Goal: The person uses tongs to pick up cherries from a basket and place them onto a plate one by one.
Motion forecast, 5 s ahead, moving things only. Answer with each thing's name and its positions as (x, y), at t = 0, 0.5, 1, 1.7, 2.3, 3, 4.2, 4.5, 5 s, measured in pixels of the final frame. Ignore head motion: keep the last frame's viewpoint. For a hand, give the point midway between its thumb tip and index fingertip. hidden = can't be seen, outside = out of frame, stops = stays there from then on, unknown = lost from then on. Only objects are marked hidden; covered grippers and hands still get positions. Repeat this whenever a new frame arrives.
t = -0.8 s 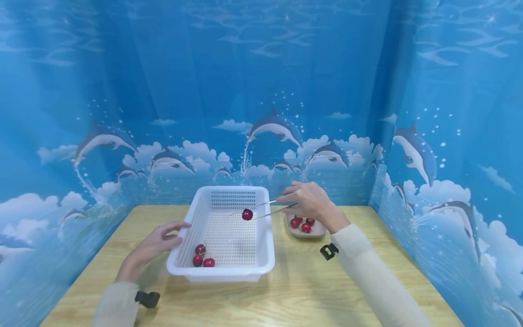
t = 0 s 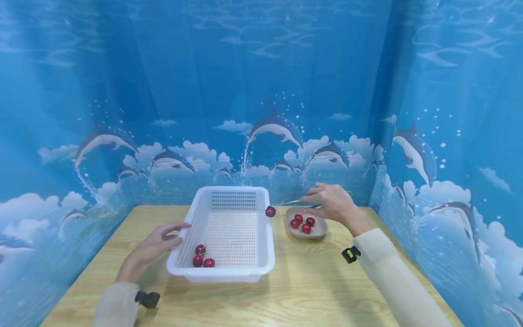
metal tongs: (298, 205) (311, 210) (318, 215) (321, 223) (321, 218) (308, 205) (264, 214) (255, 216) (245, 217)
red cherry: (270, 212) (284, 214) (293, 219) stops
right hand: (301, 208) (313, 212) (320, 218) (325, 224) (323, 219) (296, 208) (262, 216) (256, 217) (243, 218)

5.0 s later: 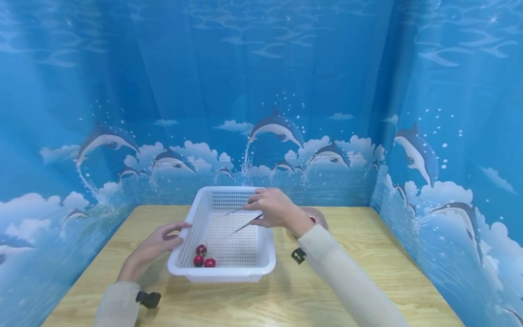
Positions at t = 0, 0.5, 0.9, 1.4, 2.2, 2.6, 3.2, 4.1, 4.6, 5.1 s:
metal tongs: (245, 217) (227, 224) (225, 226) (221, 228) (220, 230) (222, 227) (232, 218) (261, 227) (272, 233) (279, 231)
red cherry: (201, 250) (201, 250) (201, 250) (201, 250) (201, 249) (203, 246) (206, 231) (231, 233) (237, 237) (242, 233)
right hand: (244, 218) (230, 223) (225, 226) (219, 232) (220, 233) (220, 231) (233, 220) (264, 228) (273, 236) (278, 234)

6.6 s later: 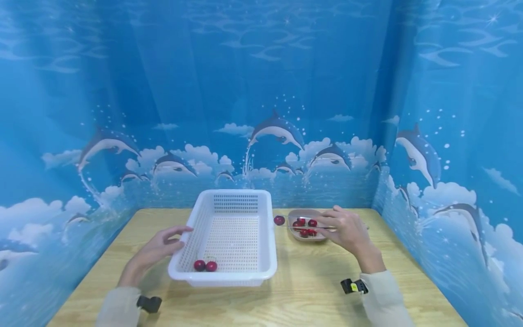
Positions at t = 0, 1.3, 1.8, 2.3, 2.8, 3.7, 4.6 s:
metal tongs: (315, 223) (329, 225) (329, 226) (329, 226) (331, 229) (329, 221) (318, 221)
red cherry: (279, 220) (300, 220) (300, 220) (301, 221) (304, 223) (305, 228) (305, 228)
right hand: (314, 226) (330, 227) (330, 228) (331, 228) (333, 230) (327, 222) (311, 223)

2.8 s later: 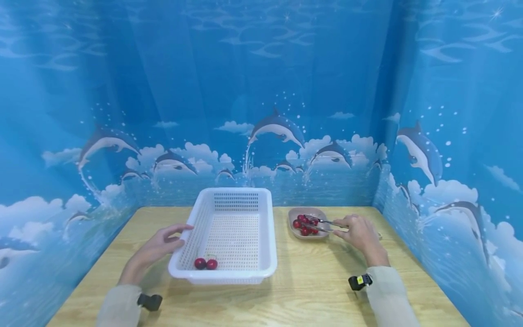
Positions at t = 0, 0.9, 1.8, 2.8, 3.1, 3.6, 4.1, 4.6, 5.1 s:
metal tongs: (331, 227) (330, 219) (318, 219) (298, 225) (296, 226) (276, 227) (256, 226) (239, 229) (231, 237)
right hand: (333, 228) (328, 220) (311, 221) (296, 228) (294, 229) (275, 228) (254, 229) (237, 233) (230, 242)

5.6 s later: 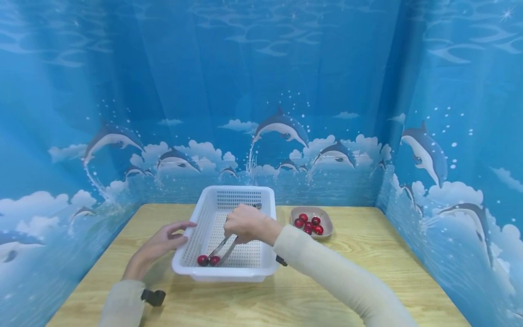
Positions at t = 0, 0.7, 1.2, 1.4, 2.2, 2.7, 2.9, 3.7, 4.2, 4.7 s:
metal tongs: (232, 237) (239, 231) (252, 222) (257, 220) (281, 208) (292, 205) (298, 203) (322, 202) (333, 207) (337, 214)
red cherry: (215, 261) (215, 250) (222, 235) (226, 231) (247, 211) (258, 207) (264, 205) (291, 201) (302, 205) (310, 214)
right hand: (232, 243) (239, 235) (252, 224) (258, 221) (282, 211) (293, 208) (300, 207) (324, 205) (335, 209) (340, 216)

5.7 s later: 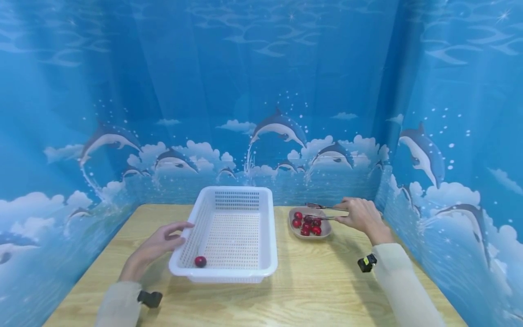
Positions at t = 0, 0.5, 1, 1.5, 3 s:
metal tongs: (333, 213) (314, 202) (286, 204) (265, 213) (223, 235)
right hand: (334, 214) (314, 205) (283, 206) (262, 214) (223, 238)

